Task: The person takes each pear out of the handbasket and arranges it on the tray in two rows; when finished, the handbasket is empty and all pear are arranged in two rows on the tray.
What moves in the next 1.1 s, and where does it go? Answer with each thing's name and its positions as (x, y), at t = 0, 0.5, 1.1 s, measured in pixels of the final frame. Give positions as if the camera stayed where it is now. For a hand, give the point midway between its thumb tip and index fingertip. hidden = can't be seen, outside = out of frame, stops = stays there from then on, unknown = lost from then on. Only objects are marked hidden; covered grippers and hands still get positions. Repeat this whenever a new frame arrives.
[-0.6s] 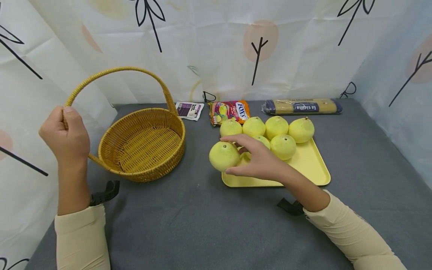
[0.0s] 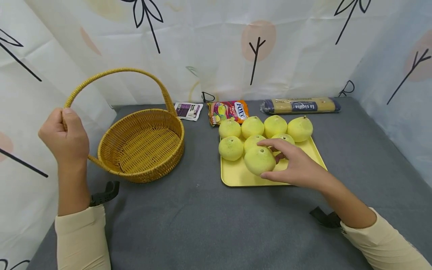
yellow-green pear: (259, 160) (308, 157) (308, 148)
right hand: (260, 161) (308, 155) (309, 146)

